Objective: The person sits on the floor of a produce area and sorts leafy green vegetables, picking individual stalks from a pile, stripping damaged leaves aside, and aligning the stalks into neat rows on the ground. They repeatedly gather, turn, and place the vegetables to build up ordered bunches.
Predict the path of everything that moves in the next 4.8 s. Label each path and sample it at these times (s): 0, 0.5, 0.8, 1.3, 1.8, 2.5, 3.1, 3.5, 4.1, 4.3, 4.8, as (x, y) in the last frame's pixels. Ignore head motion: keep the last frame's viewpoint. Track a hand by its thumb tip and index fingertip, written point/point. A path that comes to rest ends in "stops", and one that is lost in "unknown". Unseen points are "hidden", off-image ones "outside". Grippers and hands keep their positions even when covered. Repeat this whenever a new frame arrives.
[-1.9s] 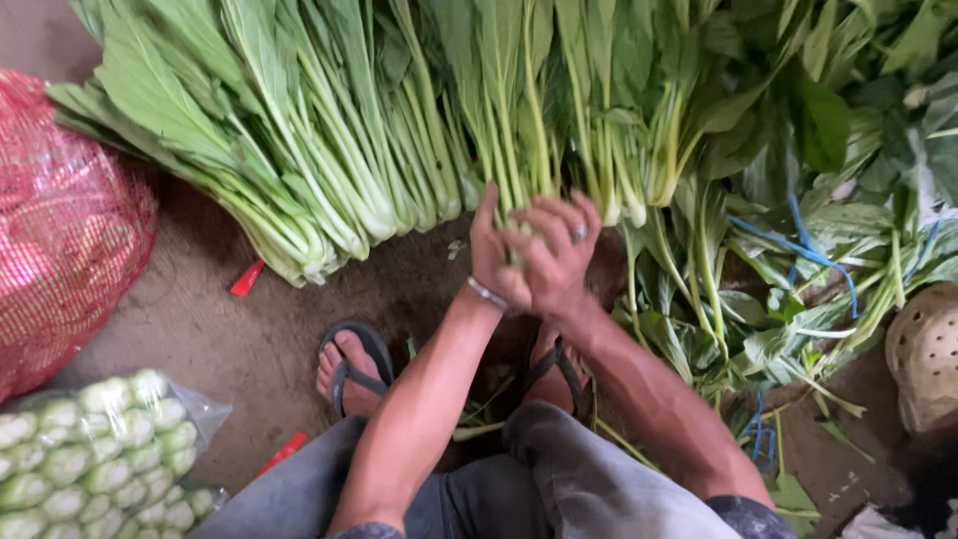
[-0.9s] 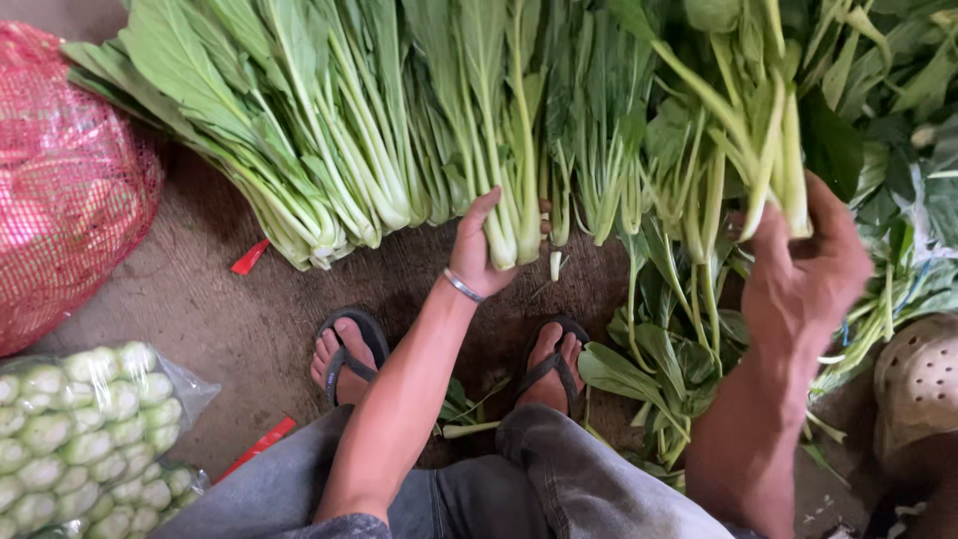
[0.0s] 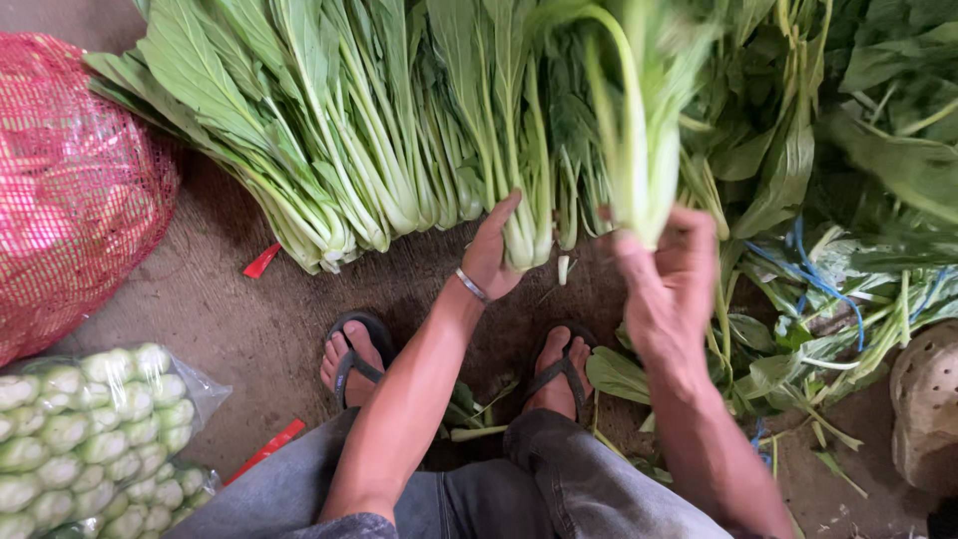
large bunch of leafy greens: (506, 135) (512, 138) (511, 137) (513, 143) (501, 91) (506, 135) (500, 141) (488, 157) (496, 155) stops
thick pale leafy stalk: (644, 120) (522, 145) hidden hidden hidden hidden hidden hidden hidden hidden hidden
slender leafy stalk: hidden (677, 144) (677, 144) (677, 144) (677, 144) (718, 112) (475, 140) hidden hidden hidden hidden
left hand: (513, 190)/(545, 195) (515, 209)/(542, 221) (508, 214)/(539, 210) (483, 210)/(537, 199) (493, 209)/(530, 198) (500, 207)/(545, 202) (474, 212)/(528, 208) (461, 228)/(520, 204) (474, 221)/(519, 203) (479, 221)/(524, 207) (477, 218)/(530, 200)
right hand: (619, 233)/(644, 212) (522, 262)/(547, 238) (565, 149)/(558, 96) (665, 357)/(678, 335) (463, 196)/(480, 131) (772, 206)/(752, 201) (503, 288)/(504, 255) (622, 224)/(649, 198) (667, 371)/(682, 369) (645, 408)/(668, 388) (687, 212)/(692, 175)

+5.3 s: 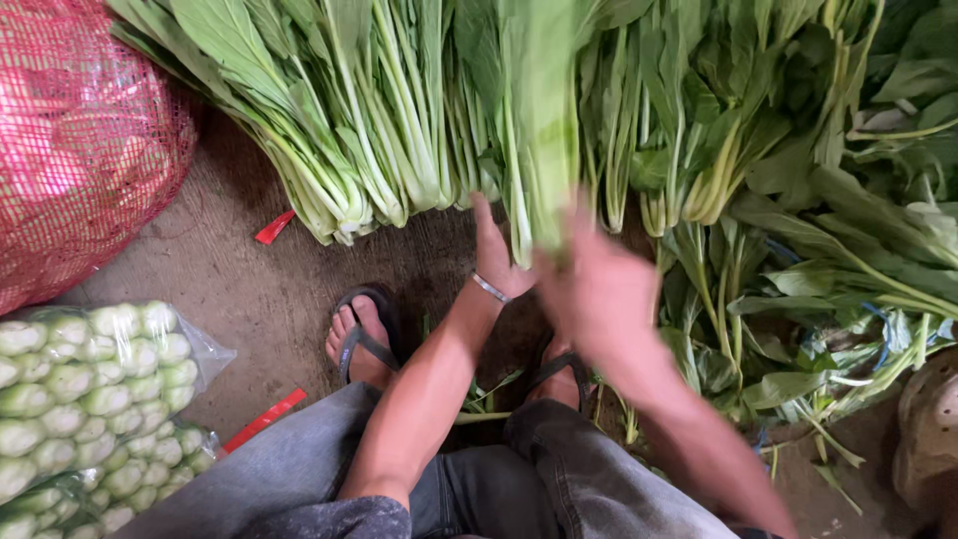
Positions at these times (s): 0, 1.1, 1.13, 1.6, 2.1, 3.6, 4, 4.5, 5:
left hand: (468, 198)/(556, 191) (447, 181)/(538, 156) (449, 179)/(540, 157) (488, 181)/(550, 167) (493, 180)/(554, 171) (509, 193)/(552, 200) (502, 189)/(549, 189) (451, 185)/(543, 178) (463, 183)/(541, 177)
right hand: (540, 253)/(568, 194) (620, 215)/(638, 205) (614, 217)/(635, 205) (619, 212)/(613, 200) (579, 203)/(581, 191) (543, 243)/(577, 221) (560, 266)/(585, 278) (514, 232)/(533, 212) (545, 242)/(586, 206)

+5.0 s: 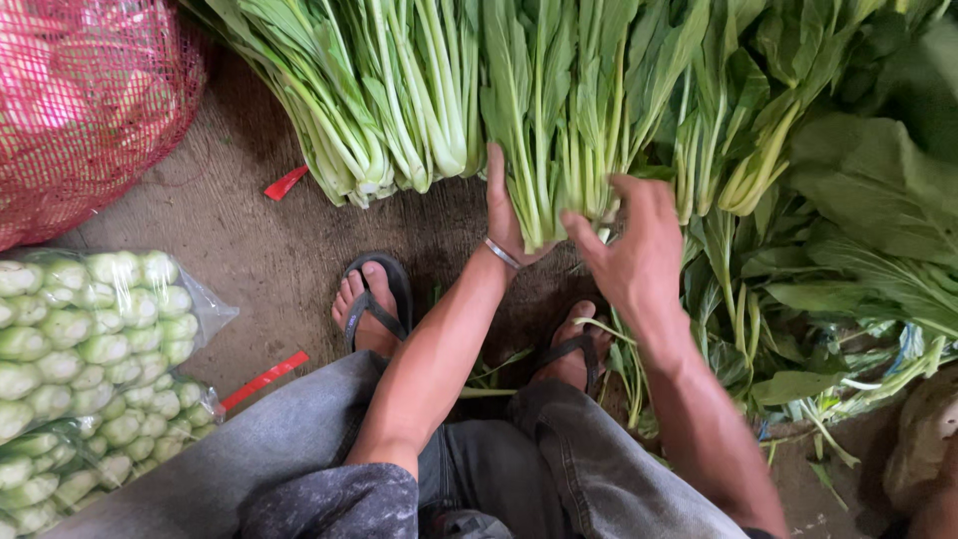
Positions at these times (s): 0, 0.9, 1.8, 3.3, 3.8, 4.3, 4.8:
large bunch of leafy greens: (561, 120) (588, 110) (611, 75) outside (323, 44) (346, 66) (395, 56)
small bunch of leafy greens: hidden hidden hidden (580, 109) (580, 109) (580, 109) (635, 85)
left hand: (487, 151)/(571, 151) (497, 147)/(577, 143) (620, 208)/(613, 174) outside (402, 118)/(372, 126) (349, 108)/(317, 71) (557, 214)/(551, 199)
right hand: (571, 220)/(617, 186) (545, 228)/(575, 206) (598, 160)/(623, 116) outside (405, 108)/(475, 51) (413, 138)/(426, 52) (573, 200)/(649, 164)

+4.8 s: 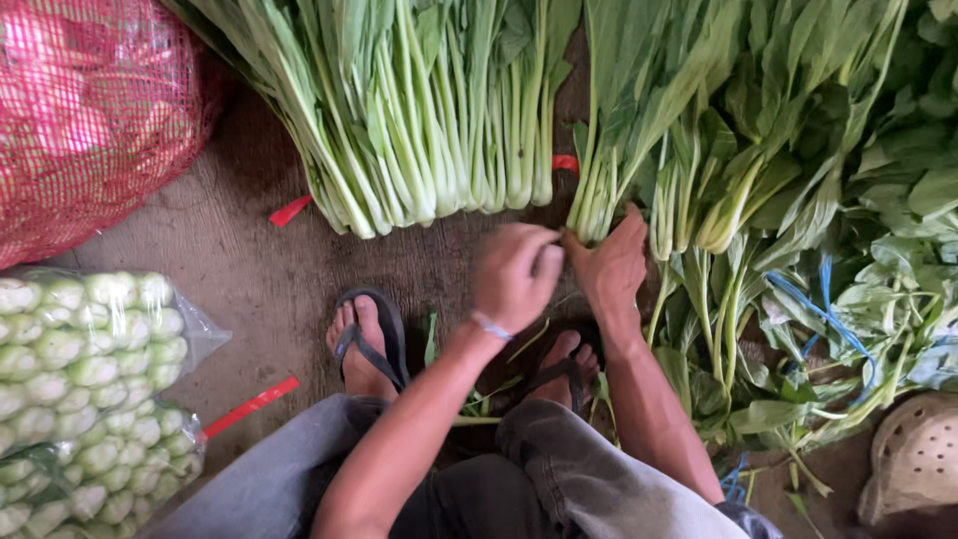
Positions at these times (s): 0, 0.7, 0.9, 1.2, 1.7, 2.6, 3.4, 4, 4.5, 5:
small bunch of leafy greens: (621, 135) (626, 151) (621, 158) (604, 148) (592, 170) (606, 183) (610, 184) (599, 177) (594, 178) (599, 192)
left hand: (551, 248)/(545, 234) (611, 242)/(601, 217) (611, 246)/(604, 225) (553, 226)/(592, 214) (556, 240)/(588, 224) (586, 245)/(596, 241) (595, 239)/(603, 242) (581, 223)/(613, 219) (585, 238)/(605, 231) (589, 251)/(616, 242)
right hand: (563, 235)/(632, 205) (630, 254)/(632, 250) (630, 274)/(629, 270) (692, 395)/(736, 393) (633, 245)/(662, 233) (610, 266)/(614, 249) (604, 283)/(618, 271) (590, 366)/(612, 344) (601, 287)/(617, 273) (603, 277)/(617, 261)

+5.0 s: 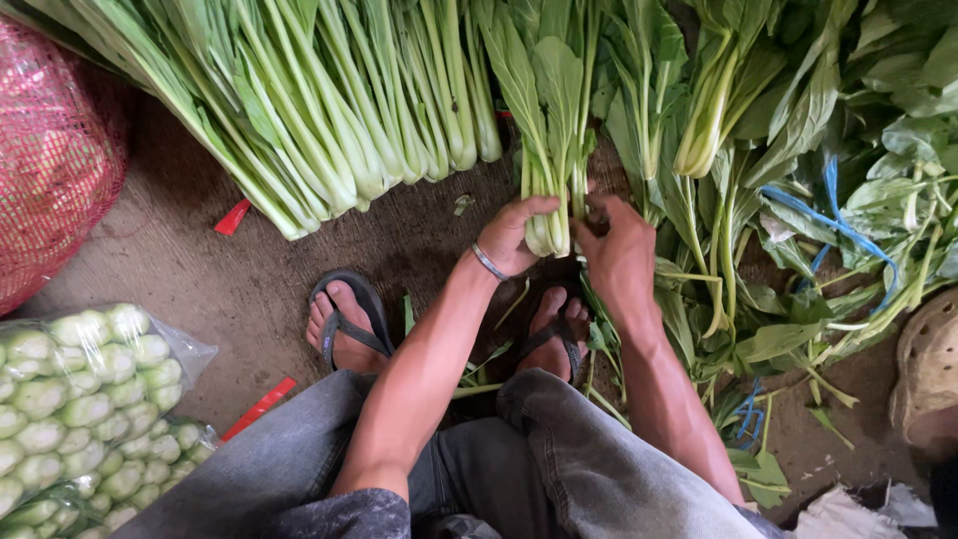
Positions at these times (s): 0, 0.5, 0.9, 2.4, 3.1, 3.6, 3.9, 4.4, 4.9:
small bunch of leafy greens: (549, 135) (546, 132) (538, 133) (546, 116) (563, 139) (558, 141) (557, 143) (552, 132) (558, 142)
yellow-green leafy stalk: (711, 105) (711, 105) (711, 105) (711, 105) (711, 105) (711, 105) (711, 105) (711, 105) (718, 80)
left hand: (556, 200)/(588, 183) (556, 197)/(564, 199) (547, 197)/(565, 191) (554, 175)/(581, 179) (557, 207)/(603, 180) (554, 206)/(579, 206) (549, 199)/(578, 208) (558, 195)/(578, 191) (550, 204)/(590, 189)
right hand: (578, 225)/(592, 205) (577, 232)/(588, 232) (574, 298)/(580, 293) (569, 234)/(582, 210) (621, 273)/(623, 191) (587, 194)/(589, 168) (584, 224)/(593, 218) (564, 324)/(565, 306) (668, 154)/(717, 138)

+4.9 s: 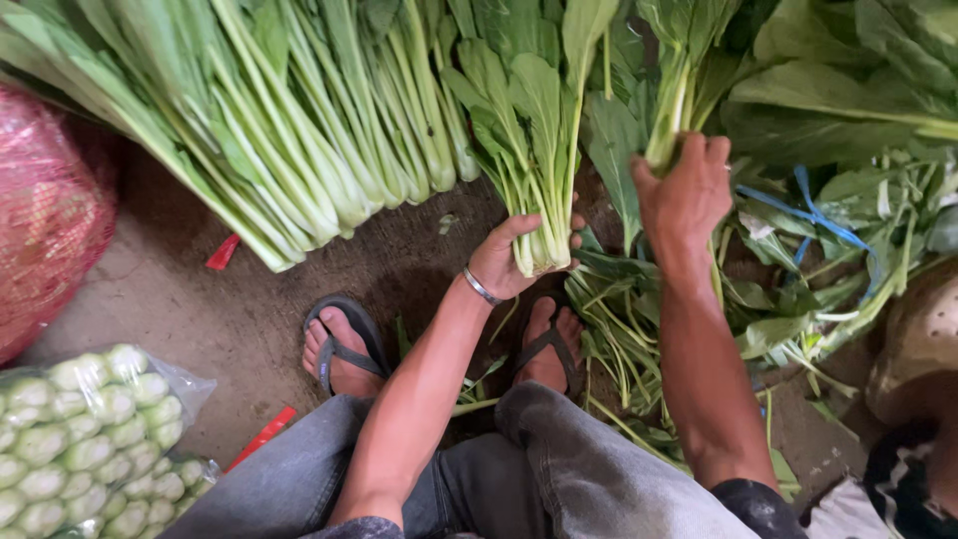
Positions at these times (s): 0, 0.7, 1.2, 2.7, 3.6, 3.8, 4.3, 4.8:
yellow-green leafy stalk: (677, 90) (650, 108) (575, 133) hidden hidden hidden hidden hidden
yellow-green leafy stalk: hidden hidden (682, 111) (682, 111) (700, 76) (805, 90) (546, 163) hidden
left hand: (531, 217)/(570, 199) (534, 210)/(561, 201) (547, 207)/(572, 204) (544, 205)/(575, 204) (526, 218)/(567, 209) (528, 216)/(564, 213) (544, 215)/(568, 210) (568, 223)/(563, 215)
right hand: (644, 160)/(689, 142) (619, 212)/(663, 171) (558, 242)/(577, 203) (641, 319)/(682, 293) (688, 155)/(709, 131) (821, 190)/(809, 155) (562, 246)/(579, 206) (575, 240)/(591, 228)

